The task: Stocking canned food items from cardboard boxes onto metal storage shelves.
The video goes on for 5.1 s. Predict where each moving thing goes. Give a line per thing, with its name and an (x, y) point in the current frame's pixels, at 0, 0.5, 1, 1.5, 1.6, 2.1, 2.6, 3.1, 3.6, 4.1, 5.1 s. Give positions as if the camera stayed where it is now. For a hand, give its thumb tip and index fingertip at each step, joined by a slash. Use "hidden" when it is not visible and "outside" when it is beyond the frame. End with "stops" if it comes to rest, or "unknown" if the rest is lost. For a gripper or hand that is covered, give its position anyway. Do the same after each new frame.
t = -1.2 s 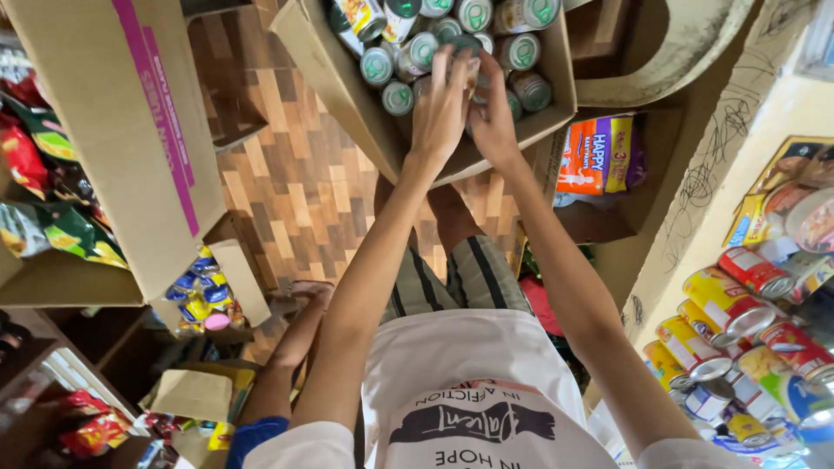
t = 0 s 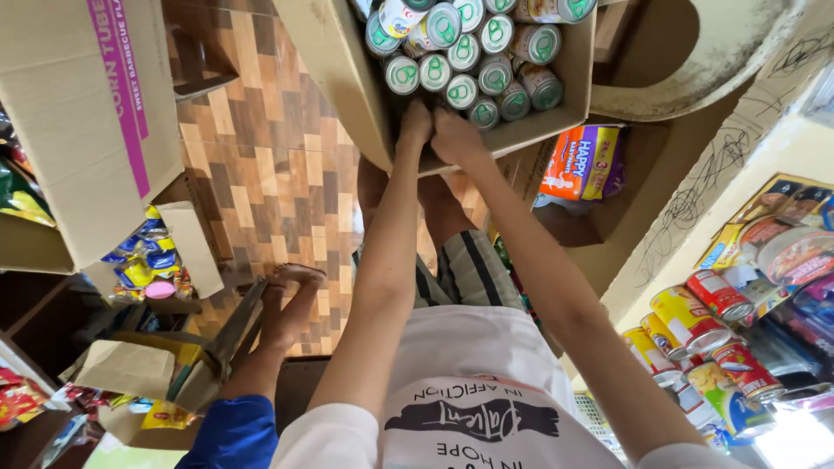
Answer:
red and yellow CDO Karne Norte can: hidden hidden (436, 140) (448, 166) (445, 174) (396, 286) (259, 468) outside hidden hidden hidden
left hand: (428, 104)/(426, 101) (415, 106)/(420, 114) (423, 137)/(429, 133) (424, 155)/(432, 156) (422, 170)/(422, 152) (387, 329)/(337, 234) outside outside unknown
right hand: (441, 137)/(439, 123) (443, 135)/(443, 109) (453, 164)/(457, 115) (438, 188)/(442, 143) (447, 181)/(447, 149) (398, 325)/(425, 232) outside/(282, 396) outside unknown

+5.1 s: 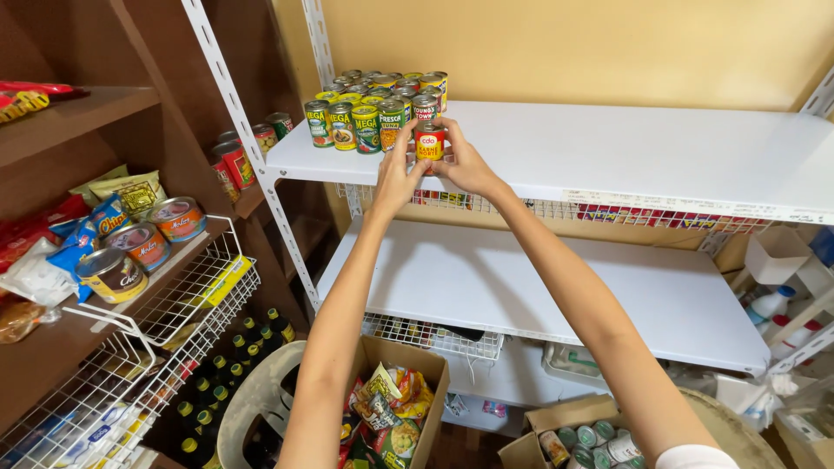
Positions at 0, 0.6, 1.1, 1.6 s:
left hand: (427, 162)/(414, 121) (424, 154)/(413, 120) (420, 150)/(403, 110) (411, 154)/(393, 109)

